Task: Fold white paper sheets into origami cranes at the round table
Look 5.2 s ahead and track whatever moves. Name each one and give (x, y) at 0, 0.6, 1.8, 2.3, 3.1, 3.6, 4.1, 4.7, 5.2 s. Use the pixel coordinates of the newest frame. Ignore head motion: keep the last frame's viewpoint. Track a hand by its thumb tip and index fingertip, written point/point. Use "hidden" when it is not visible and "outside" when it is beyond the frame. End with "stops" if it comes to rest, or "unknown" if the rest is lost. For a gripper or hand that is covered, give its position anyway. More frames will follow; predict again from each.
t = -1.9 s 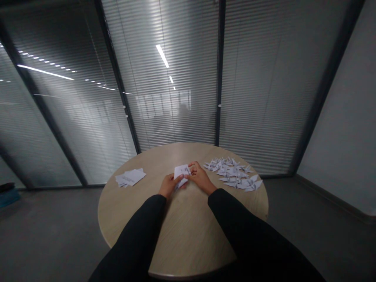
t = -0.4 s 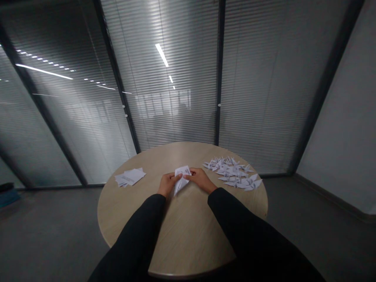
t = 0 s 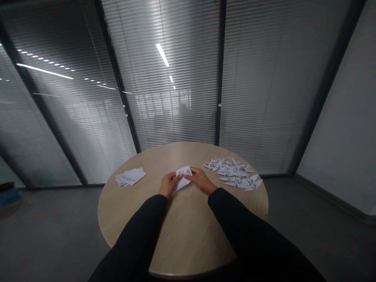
left hand: (183, 175)/(182, 180) (179, 171)/(178, 177) (181, 172)/(180, 178) (188, 180)/(186, 177) (185, 180)/(182, 177) (180, 172)/(177, 171) (177, 169)/(177, 170) (179, 170)/(177, 172) (174, 167)/(178, 167)

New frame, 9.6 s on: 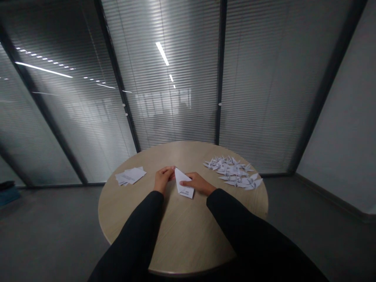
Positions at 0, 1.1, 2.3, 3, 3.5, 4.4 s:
left hand: (176, 167)/(176, 169) (175, 166)/(174, 172) (174, 166)/(175, 174) (177, 167)/(177, 174) (180, 170)/(182, 175) (183, 173)/(181, 181)
right hand: (180, 185)/(180, 184) (180, 186)/(180, 185) (179, 185)/(179, 184) (179, 182)/(180, 182) (180, 179)/(181, 180) (185, 170)/(186, 174)

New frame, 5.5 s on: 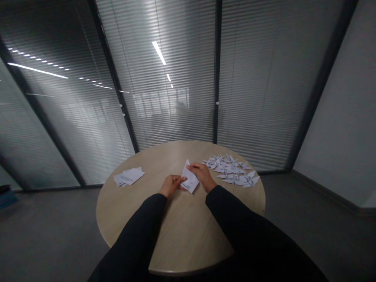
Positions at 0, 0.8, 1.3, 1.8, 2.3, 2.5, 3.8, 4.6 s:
partly folded white printed paper: (189, 178) (187, 178) (187, 184) (188, 185) (182, 184) (185, 180) (183, 169) (181, 167)
left hand: (187, 178)/(188, 185) (188, 179)/(188, 183) (189, 182)/(188, 187) (190, 180)/(188, 184) (180, 171)/(180, 177) (181, 172)/(180, 179) (177, 169)/(177, 178) (181, 173)/(175, 161)

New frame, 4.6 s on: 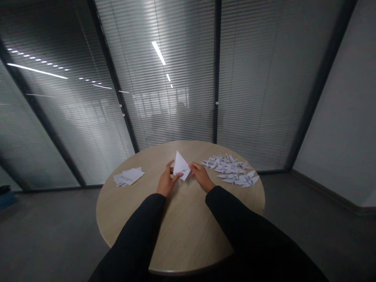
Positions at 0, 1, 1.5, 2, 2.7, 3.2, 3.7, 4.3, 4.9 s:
partly folded white printed paper: (181, 167) (178, 168) (176, 169) (183, 176) (184, 175) (178, 174) (176, 176) stops
left hand: (181, 173)/(174, 161) (170, 167)/(169, 162) (170, 166)/(172, 168) (179, 173)/(182, 171) (180, 172)/(181, 173) unknown
right hand: (189, 165)/(191, 171) (185, 167)/(188, 174) (183, 172)/(185, 176) unknown

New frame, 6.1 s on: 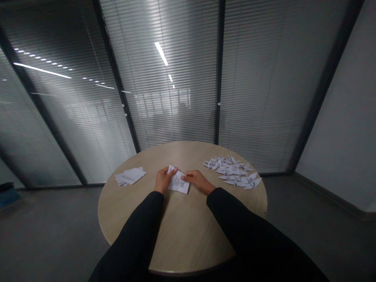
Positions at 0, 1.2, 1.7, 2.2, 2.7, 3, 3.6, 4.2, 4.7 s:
partly folded white printed paper: (178, 181) (178, 184) (178, 186) (177, 186) (178, 184) (179, 185) (179, 185) (180, 187) (163, 178)
left hand: (178, 169)/(178, 170) (173, 166)/(176, 172) (170, 166)/(170, 177) unknown

